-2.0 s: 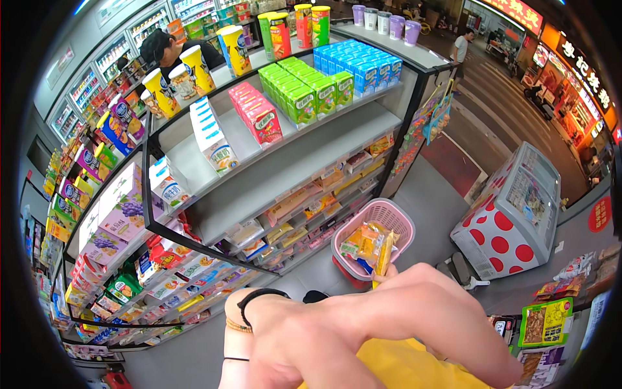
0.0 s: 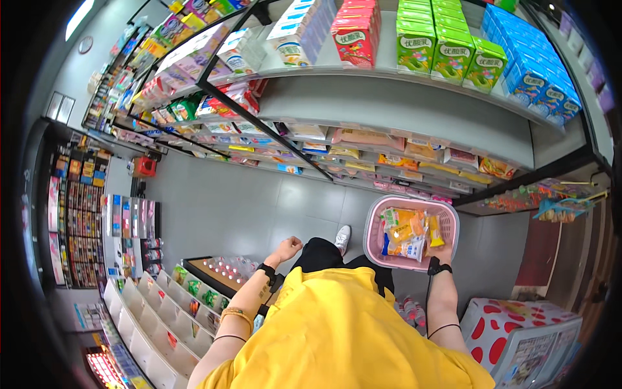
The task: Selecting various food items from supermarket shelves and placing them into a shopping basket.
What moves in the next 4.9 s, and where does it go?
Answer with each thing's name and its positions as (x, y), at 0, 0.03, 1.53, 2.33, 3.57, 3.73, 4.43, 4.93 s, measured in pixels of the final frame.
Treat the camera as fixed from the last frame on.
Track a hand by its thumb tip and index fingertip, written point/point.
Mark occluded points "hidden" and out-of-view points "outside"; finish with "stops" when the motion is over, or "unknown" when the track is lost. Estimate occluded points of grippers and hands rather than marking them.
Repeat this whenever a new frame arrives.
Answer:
stack of white panda bread packs: (306, 130) (306, 130) (306, 130) (305, 130) (288, 180) (283, 190) (311, 197) (353, 212)
left hand: (302, 245)/(300, 242) (304, 245)/(301, 240) (308, 130)/(309, 128) (313, 128)/(313, 122) (302, 170)/(302, 166) (298, 172)/(304, 168) (288, 159)/(292, 160) (274, 138)/(272, 122)
right hand: (434, 239)/(437, 236) (436, 240)/(438, 237) (423, 265)/(420, 265) (417, 255)/(415, 254) (316, 191)/(343, 155) (316, 190)/(330, 164) (336, 188)/(341, 178) (380, 208)/(389, 196)

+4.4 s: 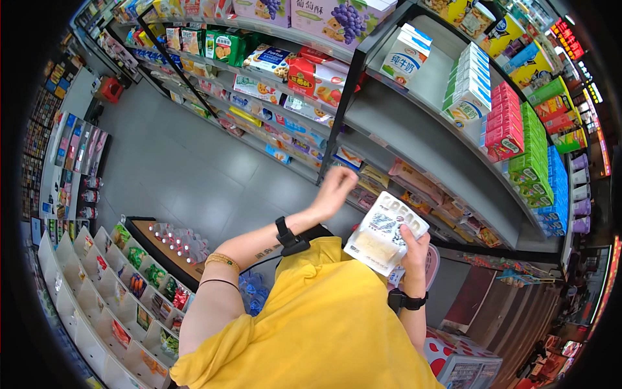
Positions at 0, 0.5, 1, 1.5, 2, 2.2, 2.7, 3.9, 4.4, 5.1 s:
stack of white panda bread packs: (386, 234) (404, 253) (404, 262) (405, 260) (407, 249) (410, 250) (419, 261) (426, 262) stops
left hand: (354, 178)/(353, 178) (322, 136)/(329, 119) (336, 125)/(338, 107) (339, 130)/(339, 111) (326, 192)/(323, 184) (369, 214)/(371, 207) (417, 256)/(422, 243) (425, 270)/(436, 244) (428, 262)/(434, 242) (425, 244)/(426, 241)
right hand: (401, 227)/(401, 217) (423, 252)/(428, 242) (424, 261)/(427, 252) (425, 260)/(428, 251) (432, 250)/(435, 240) (437, 252)/(439, 240) (446, 264)/(445, 253) (425, 287)/(442, 262) (431, 280)/(442, 264) (430, 281)/(443, 266)

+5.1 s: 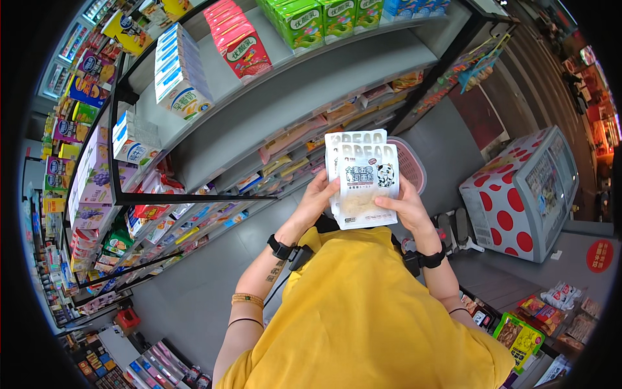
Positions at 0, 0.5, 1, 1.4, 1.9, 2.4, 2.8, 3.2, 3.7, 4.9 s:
stack of white panda bread packs: (363, 180) (365, 173) (367, 177) (371, 176) (366, 177) (359, 171) (349, 178) (323, 187) (315, 191) (377, 186)
left hand: (338, 180)/(342, 171) (328, 182)/(333, 176) (340, 186)/(339, 176) (342, 189)/(348, 180) (337, 186)/(346, 177) (330, 192)/(332, 176) (329, 195)/(338, 183) (297, 199)/(322, 187) (291, 199)/(315, 192) (346, 208)/(350, 190)
right hand: (377, 201)/(380, 170) (408, 188)/(404, 166) (397, 187)/(390, 168) (399, 182)/(388, 167) unknown

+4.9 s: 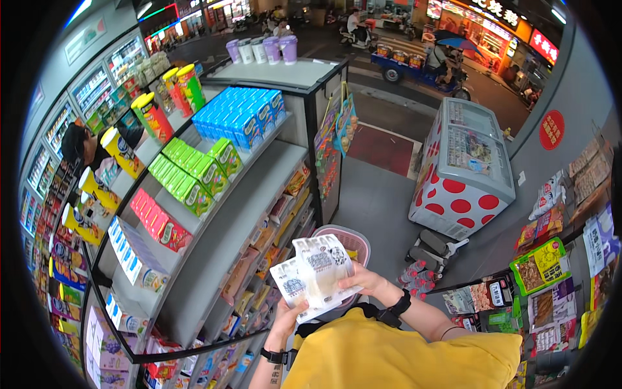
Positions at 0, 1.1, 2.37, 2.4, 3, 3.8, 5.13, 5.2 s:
stack of white panda bread packs: (316, 275) (319, 281) (333, 302) (335, 305) (361, 337) (360, 325) (333, 253) (331, 254)
left hand: (307, 304)/(303, 290) (301, 296)/(310, 293) (318, 322)/(324, 313) (321, 321)/(328, 311) (342, 347)/(343, 341) (329, 340)/(337, 331) (336, 356)/(340, 352) (334, 357)/(338, 352)
right hand: (341, 286)/(325, 265) (328, 300)/(322, 280) (339, 314)/(327, 303) (342, 314)/(331, 305) (367, 339)/(352, 334) (371, 326)/(357, 322) (335, 248)/(331, 253) (336, 248)/(332, 253)

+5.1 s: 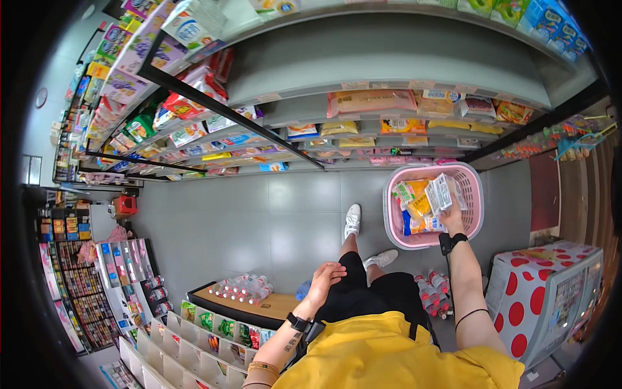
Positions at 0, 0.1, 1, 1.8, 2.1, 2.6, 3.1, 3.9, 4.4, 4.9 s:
left hand: (332, 265)/(339, 265) (331, 263)/(338, 264) (298, 239)/(300, 238) (293, 242)/(297, 242) (294, 243)/(297, 243) (295, 242)/(298, 242) (298, 243)/(301, 242) (315, 181)/(316, 180) (337, 116)/(331, 112) (348, 97)/(344, 106)

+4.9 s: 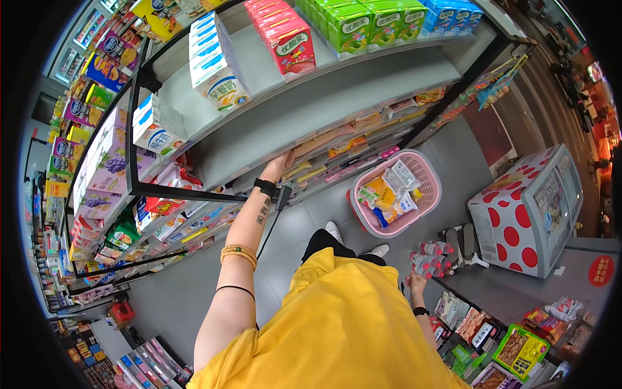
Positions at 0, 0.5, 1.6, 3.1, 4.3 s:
long pink-wrapped cake: (319, 144) (320, 142) (379, 250) (382, 197) (382, 198)
left hand: (293, 139)/(293, 148) (290, 140)/(293, 150) (358, 251)/(353, 241) (354, 229)/(353, 223) (354, 110)/(345, 102)
right hand: (412, 270)/(407, 278) (416, 264)/(413, 268) (390, 259)/(382, 247) (390, 202)/(394, 193) (406, 210)/(408, 207)

